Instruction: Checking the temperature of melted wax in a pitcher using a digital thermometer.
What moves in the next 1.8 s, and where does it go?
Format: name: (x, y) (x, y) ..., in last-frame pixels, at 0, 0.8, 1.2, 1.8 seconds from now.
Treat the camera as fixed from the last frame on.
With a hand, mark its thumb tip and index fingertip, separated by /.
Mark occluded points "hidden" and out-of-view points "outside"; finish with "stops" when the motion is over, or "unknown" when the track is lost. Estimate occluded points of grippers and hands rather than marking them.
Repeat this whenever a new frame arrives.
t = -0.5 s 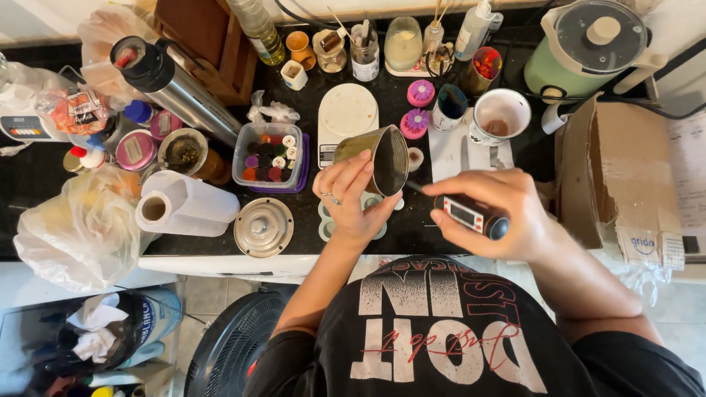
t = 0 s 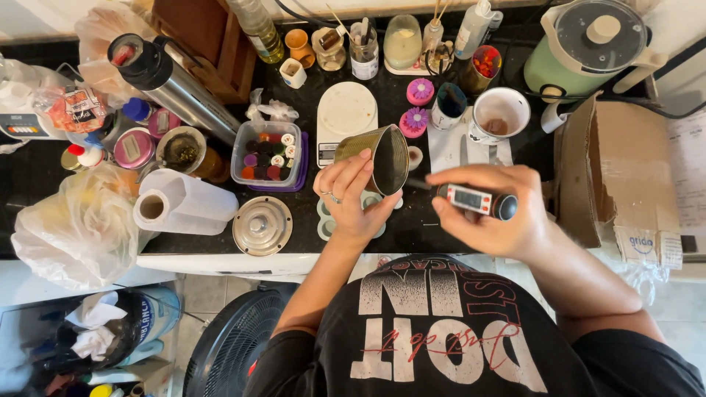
small metal pitcher: (375, 158) (391, 167) stops
digital probe thermometer: (472, 200) (464, 174) (460, 184) (427, 157)
right hand: (436, 201)/(430, 183) (442, 172)/(435, 161) (430, 182)/(427, 173) (403, 163)/(402, 159)

